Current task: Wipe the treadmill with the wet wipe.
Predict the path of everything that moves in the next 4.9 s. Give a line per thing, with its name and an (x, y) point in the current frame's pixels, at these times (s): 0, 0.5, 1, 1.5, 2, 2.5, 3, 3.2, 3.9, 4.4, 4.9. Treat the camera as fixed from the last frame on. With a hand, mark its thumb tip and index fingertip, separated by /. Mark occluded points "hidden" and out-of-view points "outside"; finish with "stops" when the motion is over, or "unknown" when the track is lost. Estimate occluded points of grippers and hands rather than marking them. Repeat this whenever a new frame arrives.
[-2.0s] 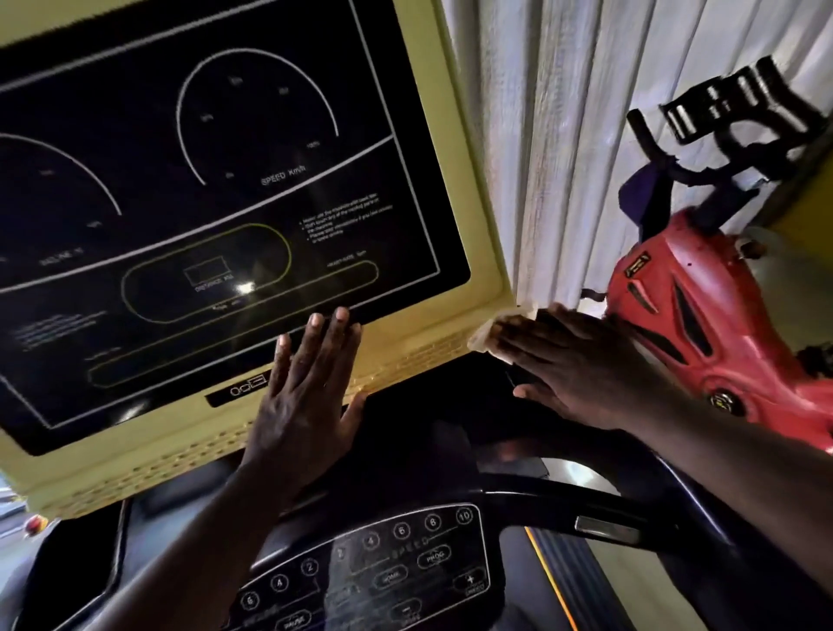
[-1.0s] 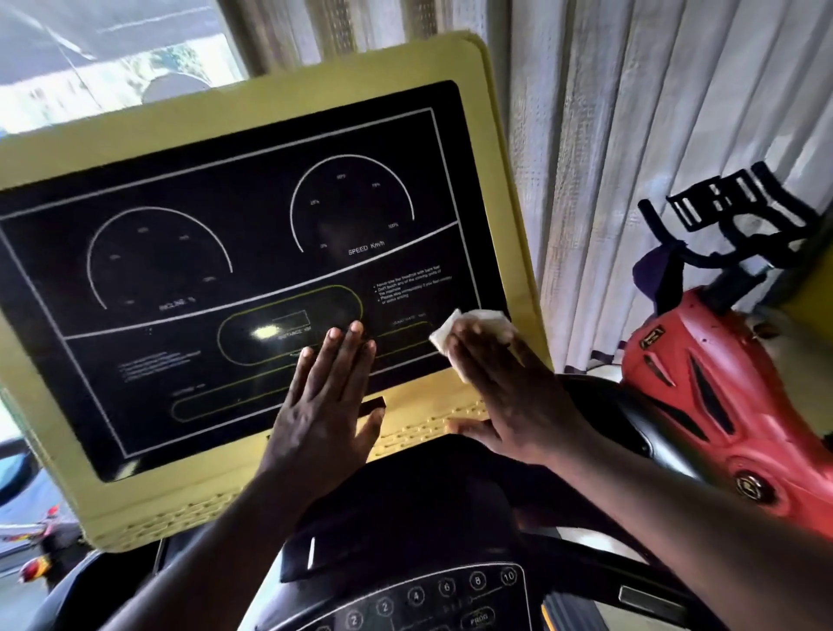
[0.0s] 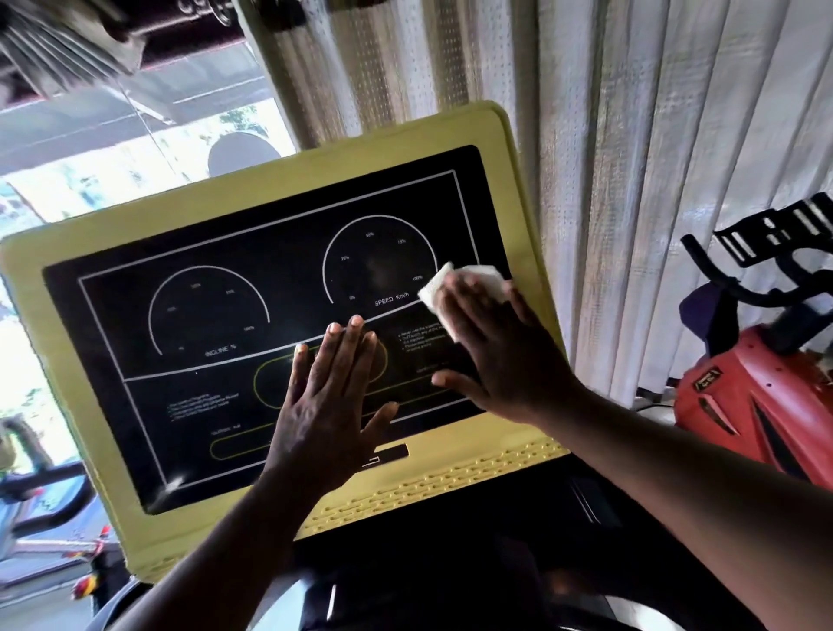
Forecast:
folded white wet wipe: (461, 288) (442, 184) (391, 238) (370, 267) (345, 314) (406, 312) (457, 359) (365, 406) (370, 392) (300, 458) (355, 408)
left hand: (388, 404)/(361, 335) (362, 377)/(330, 311) (359, 378)/(329, 314) (304, 410)/(274, 348) (259, 422)/(229, 355) (270, 422)/(237, 355) (269, 411)/(231, 355) (279, 416)/(233, 361) (256, 425)/(233, 364) (214, 486)/(186, 423) (178, 507)/(137, 451)
right hand: (443, 362)/(452, 285) (405, 249)/(439, 173) (387, 315)/(400, 228) (347, 348)/(369, 258) (316, 367)/(361, 287) (348, 368)/(416, 298) (385, 421)/(450, 352) (332, 513)/(371, 412) (321, 471)/(365, 384) (301, 536)/(307, 432) (303, 469)/(364, 397)

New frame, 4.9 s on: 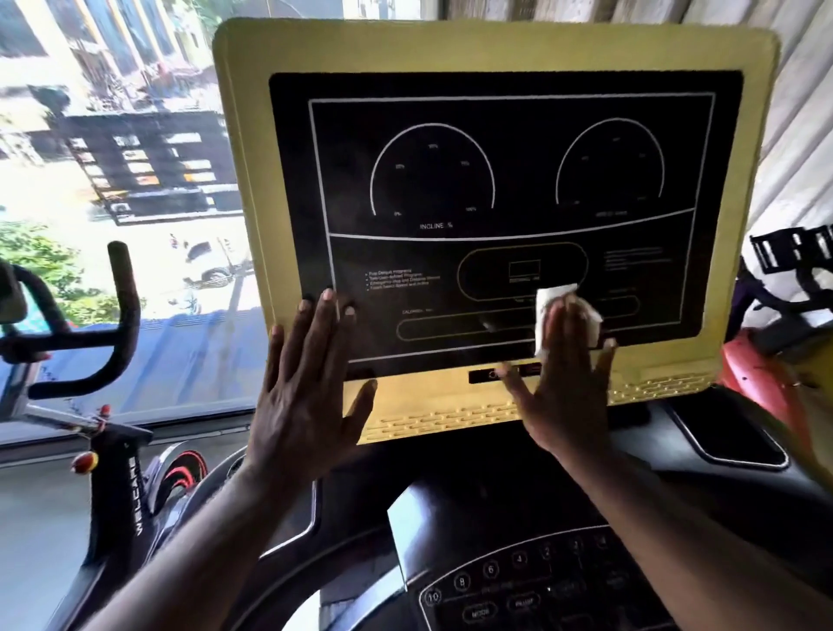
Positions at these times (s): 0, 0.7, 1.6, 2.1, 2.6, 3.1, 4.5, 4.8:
folded white wet wipe: (564, 312) (363, 343) (323, 141) (344, 39) (418, 168) (626, 136) (357, 236) (599, 168)
left hand: (366, 378)/(340, 313) (328, 416)/(263, 342) (298, 367)/(228, 240) (304, 356)/(235, 232) (356, 285)/(316, 196) (379, 268)/(335, 187) (293, 295)/(278, 253) (336, 305)/(313, 236)
right hand: (500, 362)/(561, 305) (365, 398)/(378, 305) (288, 234)/(306, 130) (294, 133)/(332, 36) (411, 255)/(417, 155) (564, 176)/(620, 132) (361, 335)/(364, 241) (517, 186)/(595, 164)

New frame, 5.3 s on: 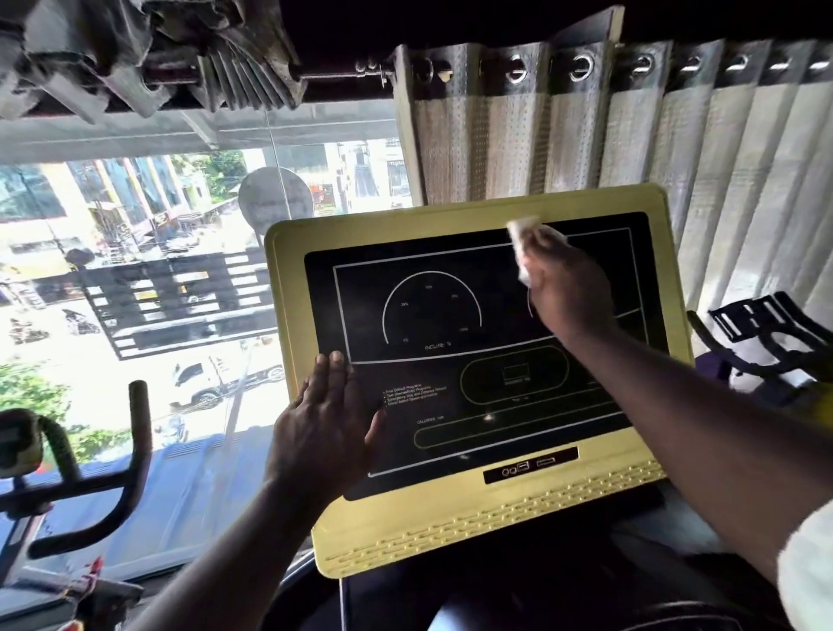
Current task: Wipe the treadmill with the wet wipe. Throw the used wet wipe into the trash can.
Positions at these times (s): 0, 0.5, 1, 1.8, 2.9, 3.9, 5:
folded white wet wipe: (528, 243) (467, 252) (448, 392) (603, 588) hidden hidden hidden
left hand: (378, 412)/(341, 378) (404, 412)/(341, 382) (410, 436)/(373, 390) outside unknown
right hand: (544, 270)/(536, 246) (492, 273)/(470, 255) (474, 410)/(451, 398) (628, 608)/(585, 586) unknown

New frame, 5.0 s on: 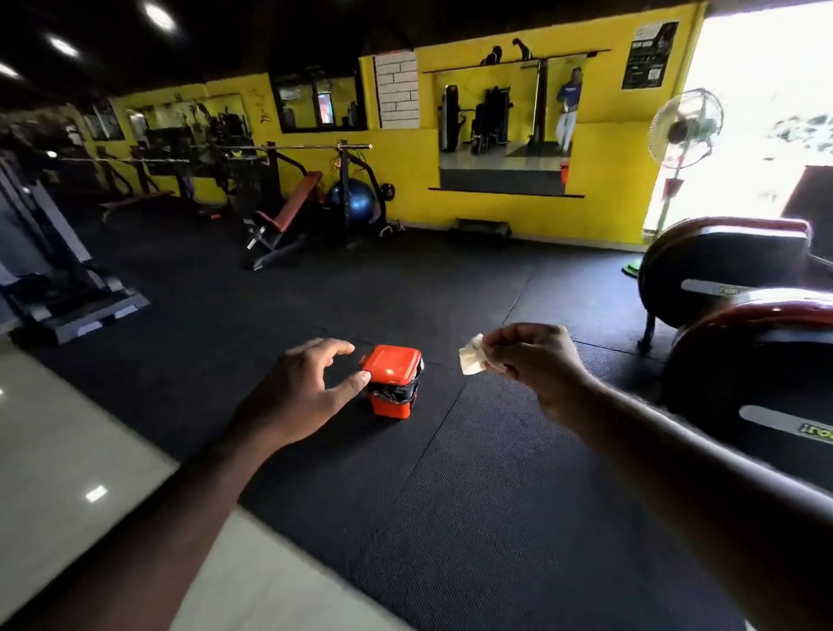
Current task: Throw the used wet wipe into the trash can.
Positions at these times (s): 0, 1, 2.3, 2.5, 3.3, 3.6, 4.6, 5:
folded white wet wipe: (475, 355) (433, 219) (361, 245) (368, 254) (393, 316) (389, 322) hidden hidden
left hand: (371, 367)/(360, 343) (399, 222)/(390, 220) (342, 241)/(332, 247) (352, 253)/(342, 261) (385, 310)/(378, 318) (384, 308)/(376, 318) (361, 240)/(349, 243) (357, 191)/(340, 190)
right hand: (485, 348)/(486, 340) (434, 219)/(433, 216) (363, 244)/(360, 243) (370, 254)/(367, 252) (394, 317)/(395, 317) (395, 319)/(391, 315) (370, 235)/(367, 232) (363, 188)/(358, 185)

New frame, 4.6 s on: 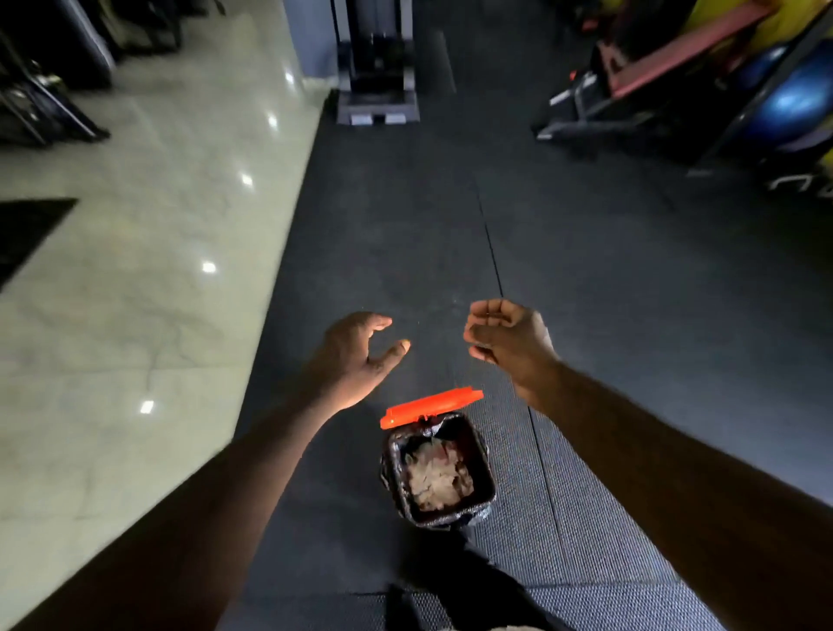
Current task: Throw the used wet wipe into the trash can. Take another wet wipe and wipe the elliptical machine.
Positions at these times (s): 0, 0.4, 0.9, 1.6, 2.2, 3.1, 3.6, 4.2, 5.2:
left hand: (404, 340)/(387, 318) (435, 216)/(401, 175) (443, 275)/(337, 195) unknown
right hand: (470, 330)/(472, 313) (526, 196)/(530, 169) (543, 220)/(510, 150) unknown

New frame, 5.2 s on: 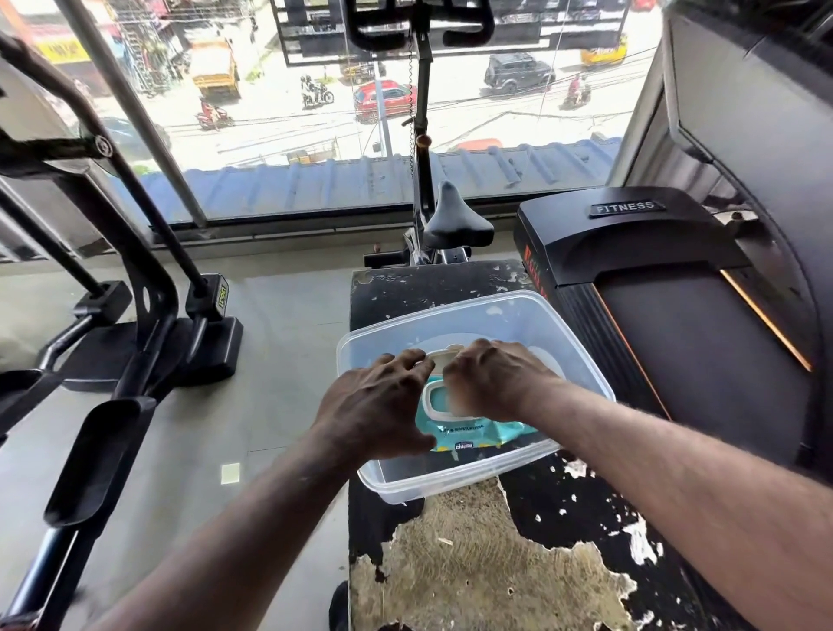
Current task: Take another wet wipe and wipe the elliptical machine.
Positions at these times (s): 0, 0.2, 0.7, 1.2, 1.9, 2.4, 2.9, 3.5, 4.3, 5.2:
white wet wipe: hidden hidden (459, 380) (456, 365) (512, 406) (499, 417) (503, 370) (491, 357) (164, 501) hidden
teal wet wipe pack with flip lid: (466, 411) (466, 411) (468, 410) (473, 410) (468, 412) (461, 417) (469, 412) (469, 413) (383, 505) hidden
left hand: (441, 426)/(438, 343) (443, 425)/(438, 342) (447, 424)/(440, 339) (445, 426)/(443, 353) (449, 425)/(442, 338) (445, 428)/(443, 345) (456, 456)/(468, 396) (436, 432)/(450, 403) (82, 494)/(120, 474) unknown
right hand: (451, 396)/(454, 392) (449, 395)/(454, 390) (454, 368)/(459, 368) (479, 317)/(478, 328) (500, 361)/(501, 373) (474, 379)/(480, 388) (509, 320)/(508, 332) (508, 315)/(510, 322) (224, 538)/(223, 427) unknown

